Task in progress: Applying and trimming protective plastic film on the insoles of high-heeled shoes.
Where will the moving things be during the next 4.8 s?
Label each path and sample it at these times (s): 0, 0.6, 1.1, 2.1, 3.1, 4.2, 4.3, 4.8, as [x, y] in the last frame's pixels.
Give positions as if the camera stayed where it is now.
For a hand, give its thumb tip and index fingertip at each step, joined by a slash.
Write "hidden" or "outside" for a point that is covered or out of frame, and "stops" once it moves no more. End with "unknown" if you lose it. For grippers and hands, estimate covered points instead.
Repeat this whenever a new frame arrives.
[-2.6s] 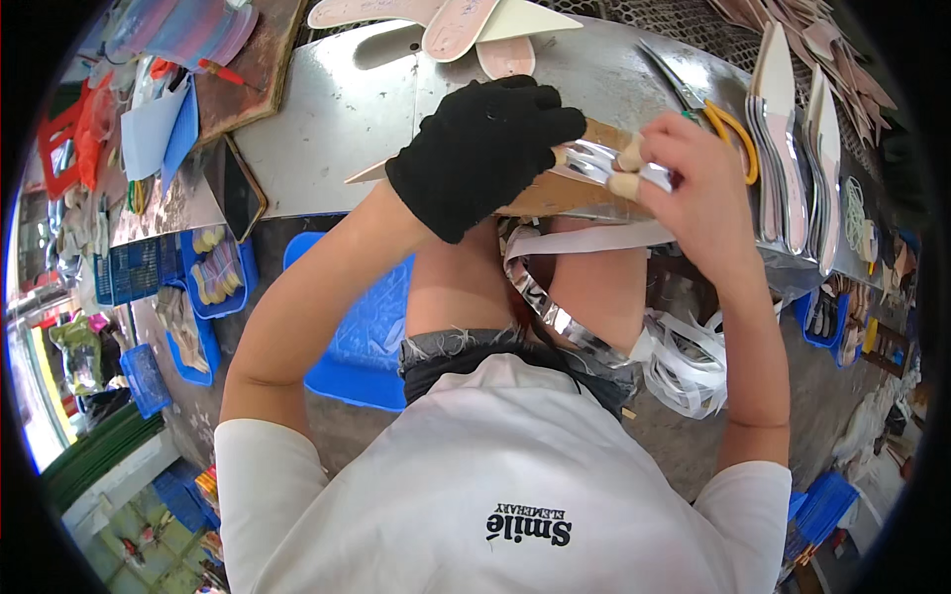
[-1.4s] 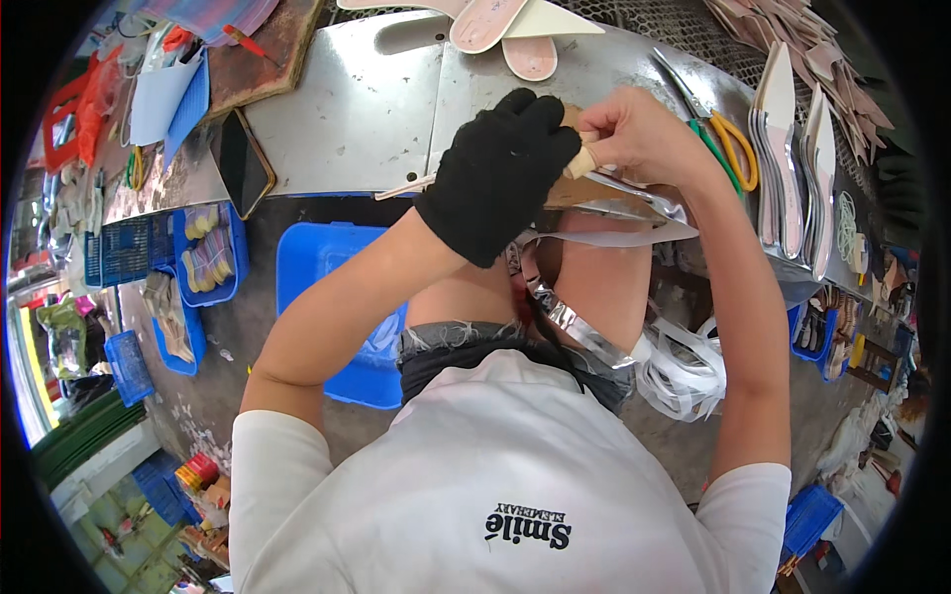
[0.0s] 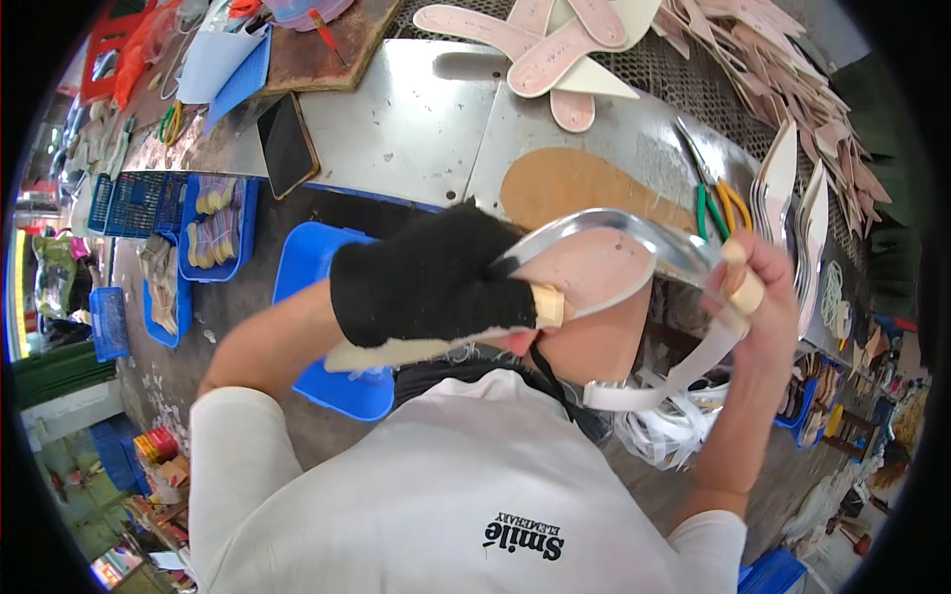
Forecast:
pink and cream pointed insole: [498, 304] [522, 217] [540, 214] [549, 208] [535, 171] [578, 209] [582, 219] [580, 217]
long silver film strip: [698, 356] [599, 281] [587, 209] [617, 204] [590, 305] [640, 402] [638, 389] [628, 331]
scissors with green and yellow handles: [709, 187] [709, 187] [709, 187] [709, 187] [665, 305] [674, 195] stops
left hand: [564, 308]/[524, 322] [541, 136]/[546, 171] [537, 113]/[564, 123] [560, 134]/[578, 145] [458, 107]/[507, 104] [567, 161]/[592, 163] [592, 177]/[603, 173] [606, 171]/[588, 179]
right hand: [723, 275]/[715, 267] [599, 224]/[611, 219] [590, 220]/[609, 208] [631, 226]/[628, 210] [631, 306]/[654, 280] [696, 227]/[661, 226] [680, 208]/[652, 227] [616, 247]/[617, 248]

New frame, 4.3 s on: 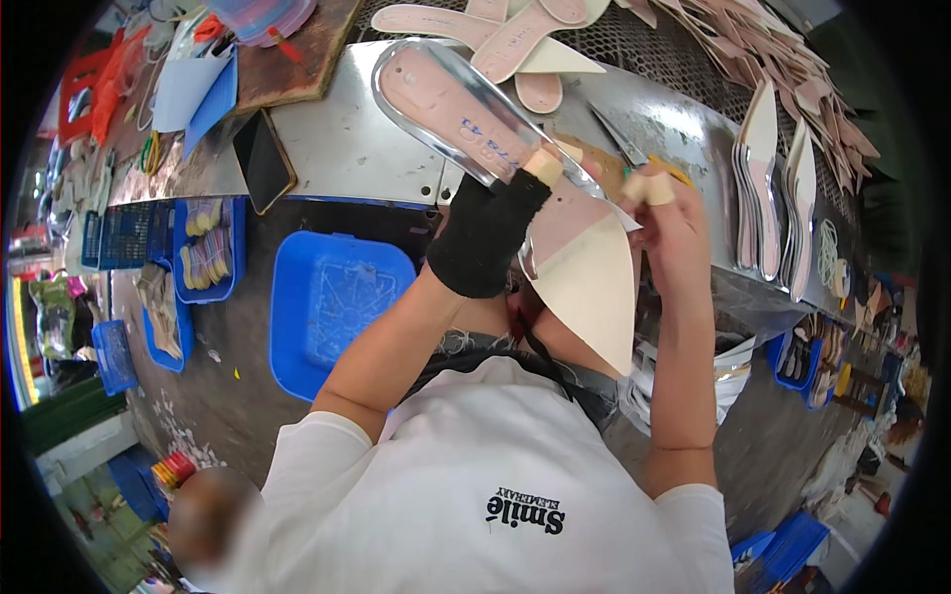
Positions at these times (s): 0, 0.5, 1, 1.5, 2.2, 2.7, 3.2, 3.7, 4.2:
pink and cream pointed insole: [547, 200] [543, 207] [566, 250] [556, 267] [545, 263] [594, 325] [584, 236] [603, 227] [596, 222]
long silver film strip: [624, 365] [609, 307] [605, 303] [599, 303] [602, 301] [627, 318] [604, 300] [611, 304] [599, 299]
left hand: [550, 157]/[565, 151] [568, 148]/[553, 159] [589, 224]/[555, 221] [593, 261]/[535, 244] [588, 260]/[550, 240] [579, 296]/[626, 283] [561, 202]/[573, 181] [564, 255]/[573, 225] [585, 251]/[569, 221]
right hand: [649, 177]/[624, 199] [589, 224]/[591, 225] [626, 158]/[635, 184] [647, 152]/[641, 157] [606, 178]/[619, 108] [635, 149]/[603, 122] [581, 199]/[636, 85] [672, 138]/[655, 135] [625, 134]/[678, 87]

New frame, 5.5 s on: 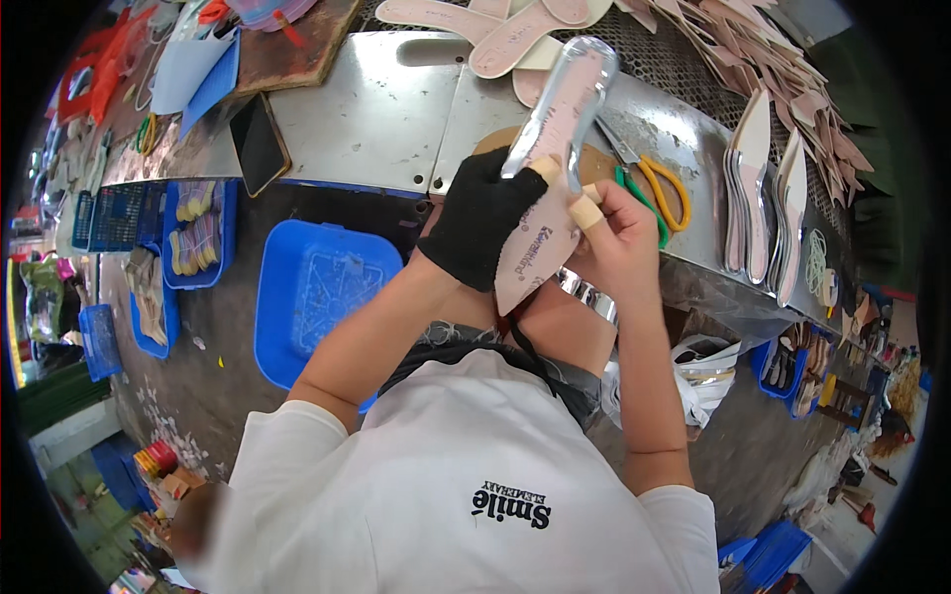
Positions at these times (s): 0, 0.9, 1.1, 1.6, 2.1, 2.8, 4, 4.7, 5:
pink and cream pointed insole: [553, 178] [759, 183] [760, 169] stops
long silver film strip: [588, 296] [598, 283] [574, 275] [586, 289] [436, 134] [437, 101] [539, 260] [527, 252] [507, 240]
left hand: [554, 169]/[555, 166] [502, 150]/[547, 113] [519, 170]/[540, 146] [536, 214]/[552, 219] outside outside [516, 86]/[520, 65] [526, 80]/[531, 48] [518, 77]/[526, 44]
right hand: [577, 197]/[572, 203] [775, 208]/[785, 201] [721, 201]/[727, 183] [595, 213]/[572, 190] [496, 251]/[486, 219] [690, 393]/[689, 394] outside outside outside

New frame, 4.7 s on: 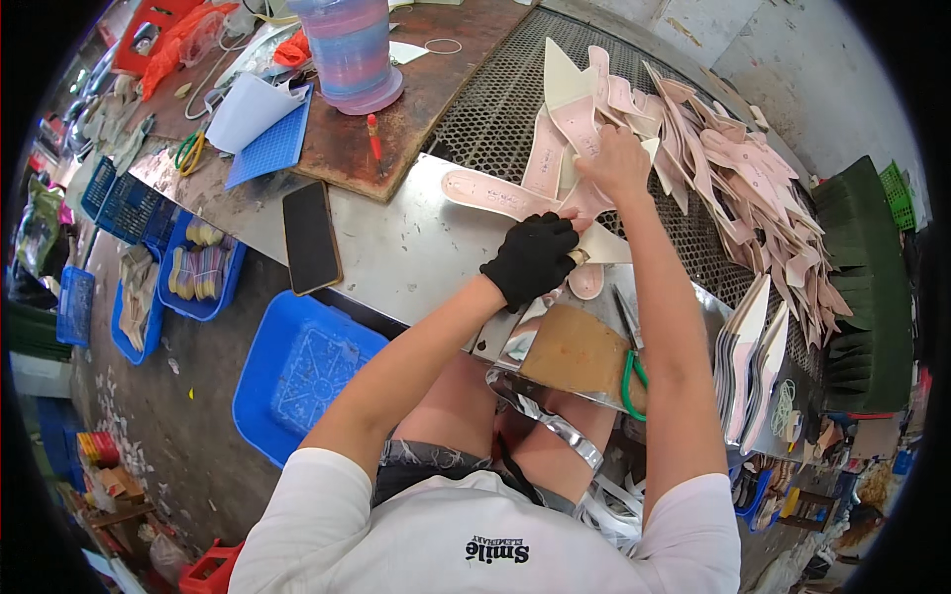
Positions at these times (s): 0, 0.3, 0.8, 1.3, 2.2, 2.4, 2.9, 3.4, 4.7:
long silver film strip: [542, 413] [530, 403] [530, 418] [535, 416] [527, 414] [530, 407] [594, 463] [599, 457] [542, 491]
pink and cream pointed insole: [575, 116] [584, 101] [643, 106] [722, 264] [785, 337] [757, 306] [618, 283] [570, 339] [545, 335]
pink and cream pointed insole: [600, 82] [594, 75] [634, 79] [630, 164] [666, 250] [671, 271] [639, 280] stops
left hand: [573, 259]/[585, 229] [569, 257]/[584, 227] [573, 237]/[571, 223] [537, 216]/[543, 208] [633, 262]/[634, 245] [636, 263]/[640, 250] [555, 428]/[555, 423] [607, 428]/[612, 427] [576, 390]/[590, 371]
right hand: [582, 160]/[606, 142] [601, 146]/[616, 141] [665, 138]/[663, 125] [702, 317]/[701, 277] [794, 366]/[775, 330] [743, 373]/[749, 333] [634, 330]/[654, 304] [616, 378]/[627, 352] [573, 444]/[604, 387]

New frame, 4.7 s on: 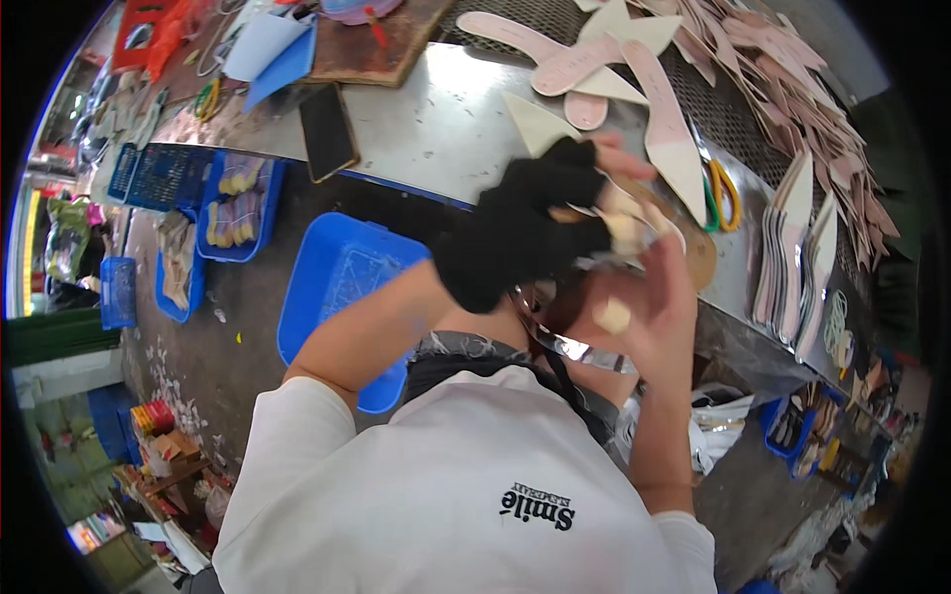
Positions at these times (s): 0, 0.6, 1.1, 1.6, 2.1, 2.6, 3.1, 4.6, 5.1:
long silver film strip: [572, 349] [586, 337] [577, 328] [579, 325] [580, 324] [585, 318] [584, 327] [650, 317] [708, 290]
pink and cream pointed insole: [557, 146] [601, 186] [601, 194] [602, 188] [613, 201] [617, 209] [619, 216] [586, 274] [563, 298]
left hand: [602, 210]/[616, 190] [570, 159]/[575, 130] [578, 166]/[579, 136] [575, 165]/[583, 135] [582, 168]/[603, 155] [589, 176]/[616, 165] [602, 188]/[632, 178] [592, 303]/[576, 280] [596, 308]/[568, 318]
right hand: [608, 290]/[639, 223] [677, 235]/[672, 229] [626, 170]/[627, 159] [635, 168]/[633, 152] [640, 183]/[639, 176] [640, 203]/[647, 199] [650, 215]/[658, 209] [712, 261]/[693, 274] [735, 309]/[727, 297]

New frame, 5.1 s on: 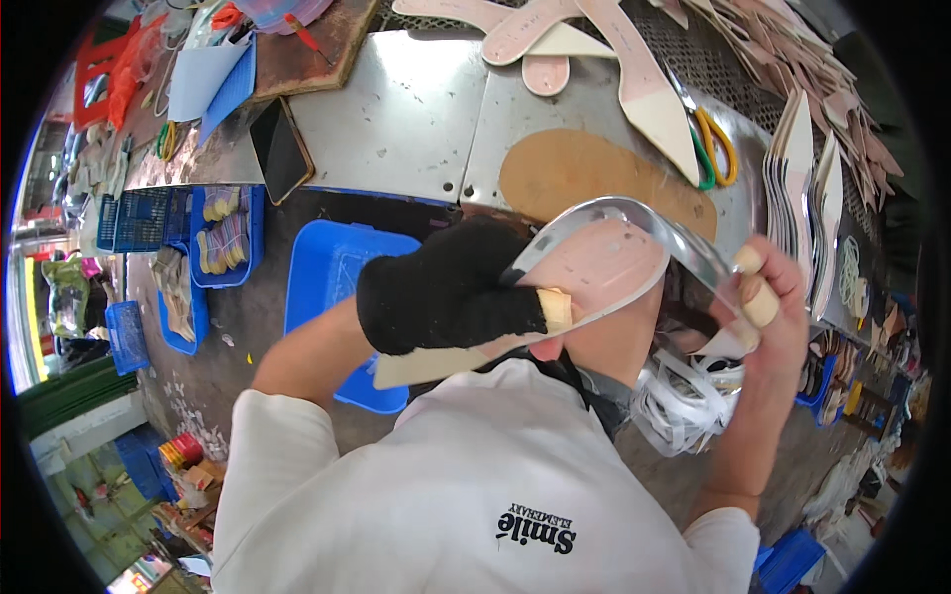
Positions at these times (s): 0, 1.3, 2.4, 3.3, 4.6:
long silver film strip: [706, 267] [606, 140] [542, 187] [559, 112] [618, 199]
scissors with green and yellow handles: [703, 134] [703, 134] [702, 126] [602, 306] [728, 194]
pink and cream pointed insole: [528, 304] [558, 208] [412, 242] [537, 182] [577, 213]
left hand: [567, 312]/[542, 320] [606, 144]/[611, 118] [387, 99]/[442, 108] [460, 112]/[519, 107] [593, 154]/[590, 158]
right hand: [741, 284]/[731, 267] [604, 182]/[598, 168] [718, 146]/[729, 136] [580, 292]/[591, 272] [618, 220]/[615, 218]

